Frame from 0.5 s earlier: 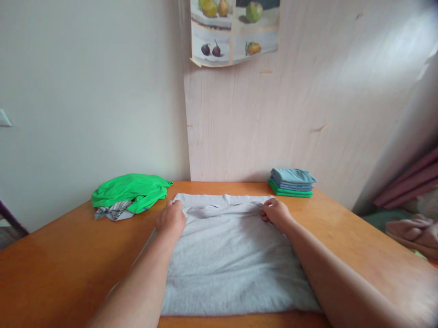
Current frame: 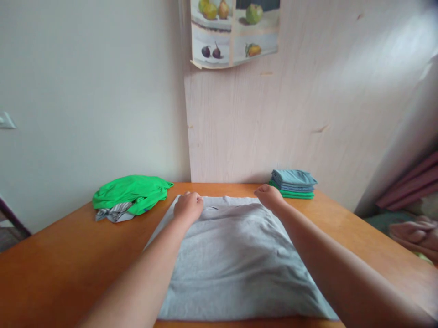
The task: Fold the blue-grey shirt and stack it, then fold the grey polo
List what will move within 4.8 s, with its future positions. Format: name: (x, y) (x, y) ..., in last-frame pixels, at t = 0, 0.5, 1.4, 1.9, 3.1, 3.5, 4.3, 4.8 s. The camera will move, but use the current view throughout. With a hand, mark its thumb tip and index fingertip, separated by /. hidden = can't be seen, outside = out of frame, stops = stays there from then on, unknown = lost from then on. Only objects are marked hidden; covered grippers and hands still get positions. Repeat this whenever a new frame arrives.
grey polo shirt: (229, 253) (229, 251) (230, 247) (228, 250) (227, 259) (222, 263) (230, 264) (240, 263)
left hand: (201, 199)/(199, 203) (211, 206)/(209, 207) (211, 199)/(210, 201) (197, 204)/(198, 206) (212, 242)/(209, 226) (189, 239)/(186, 226) (224, 207)/(224, 207) (238, 210)/(238, 208)
right hand: (257, 194)/(258, 199) (246, 204)/(249, 206) (248, 198)/(250, 200) (256, 200)/(257, 196) (246, 247)/(243, 229) (247, 254)/(244, 234) (292, 215)/(291, 216) (288, 214)/(285, 216)

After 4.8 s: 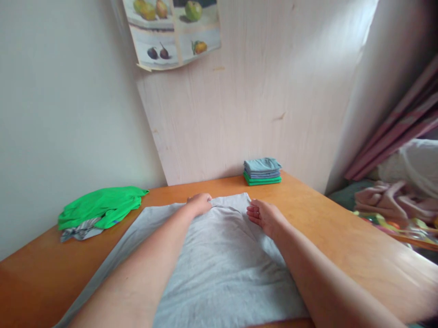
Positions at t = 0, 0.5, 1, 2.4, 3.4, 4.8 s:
grey polo shirt: (212, 255) (210, 256) (199, 261) hidden (199, 304) (183, 266)
left hand: (211, 206)/(212, 204) (192, 204)/(192, 203) (198, 240)/(199, 240) unknown
right hand: (252, 201)/(250, 204) (250, 202)/(249, 205) (232, 224)/(233, 225) outside (298, 289)/(303, 296) (228, 182)/(229, 183)

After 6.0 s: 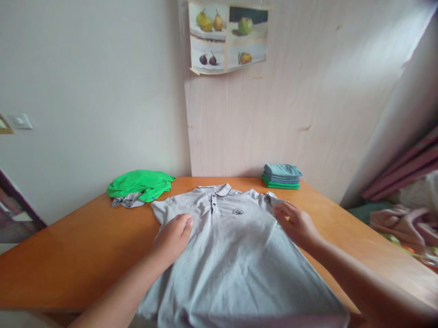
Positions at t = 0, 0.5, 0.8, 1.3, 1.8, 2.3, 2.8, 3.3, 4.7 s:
grey polo shirt: (226, 248) (226, 256) (225, 252) (224, 242) (224, 233) stops
left hand: (191, 221)/(194, 219) (173, 258)/(173, 238) (155, 232)/(149, 236) (201, 209)/(199, 206) (200, 190)/(201, 187) (204, 193)/(201, 195) (199, 185)/(202, 181) (204, 192)/(211, 190) (201, 189)/(200, 188)
right hand: (274, 211)/(272, 215) (289, 255)/(285, 239) (291, 234)/(288, 236) (257, 207)/(255, 203) (236, 183)/(237, 188) (216, 193)/(214, 194) (232, 181)/(230, 184) (223, 192)/(220, 195) (235, 188)/(234, 190)

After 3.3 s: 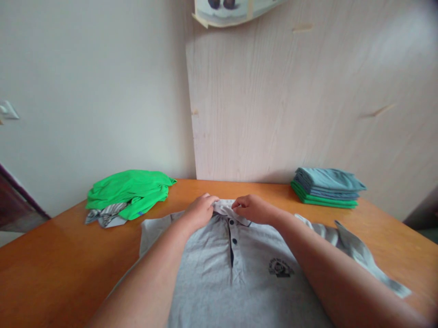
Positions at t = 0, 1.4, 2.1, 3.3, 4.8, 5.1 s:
left hand: (210, 206)/(221, 202) (208, 200)/(206, 198) (236, 217)/(235, 210) (204, 198)/(201, 206) (201, 198)/(203, 199) (215, 206)/(213, 206)
right hand: (238, 210)/(233, 213) (254, 202)/(254, 204) (263, 206)/(267, 210) (241, 208)/(243, 209) (240, 208)/(243, 208) (251, 195)/(249, 198)

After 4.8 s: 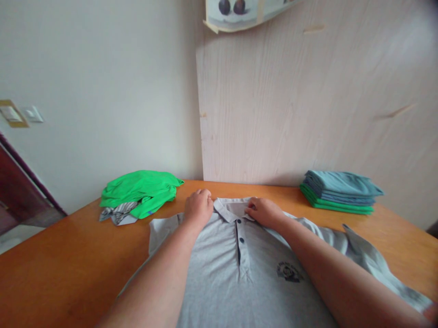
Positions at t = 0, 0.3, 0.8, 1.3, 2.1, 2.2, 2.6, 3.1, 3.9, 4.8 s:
grey polo shirt: (243, 276) (244, 275) (243, 274) (242, 276) (237, 290) (237, 287) (238, 279) (237, 278) (243, 285) (241, 257)
left hand: (208, 199)/(210, 200) (222, 208)/(220, 208) (227, 210)/(225, 209) (218, 205)/(221, 202) (177, 208)/(181, 210) (189, 204)/(189, 210) (208, 210)/(202, 213) (208, 203)/(203, 208) (217, 211)/(217, 208) (237, 205)/(228, 193)
right hand: (247, 210)/(250, 210) (259, 197)/(256, 200) (254, 201)/(254, 198) (229, 220)/(228, 206) (229, 220)/(228, 207) (229, 220)/(228, 207) (228, 220)/(232, 203) (229, 216)/(235, 200) (261, 199)/(258, 195) (249, 204)/(256, 195)

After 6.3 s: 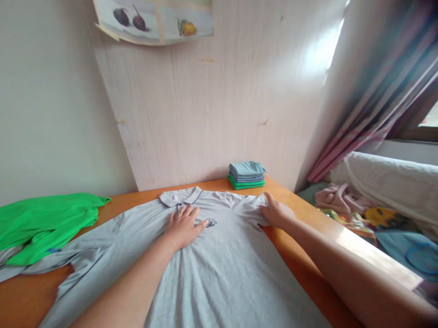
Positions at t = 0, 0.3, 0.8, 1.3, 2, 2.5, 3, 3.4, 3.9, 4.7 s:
grey polo shirt: (192, 262) (193, 263) (189, 258) (190, 258) (186, 260) (189, 260) (184, 275) (187, 292) (186, 302) (178, 295)
right hand: (260, 204)/(264, 195) (266, 204)/(267, 198) (221, 199)/(222, 194) (209, 200)/(211, 194) (200, 201)/(202, 195) (200, 220)/(206, 206) (222, 248)/(223, 229) (237, 265)/(236, 238) (246, 288)/(241, 252) (211, 255)/(209, 244)

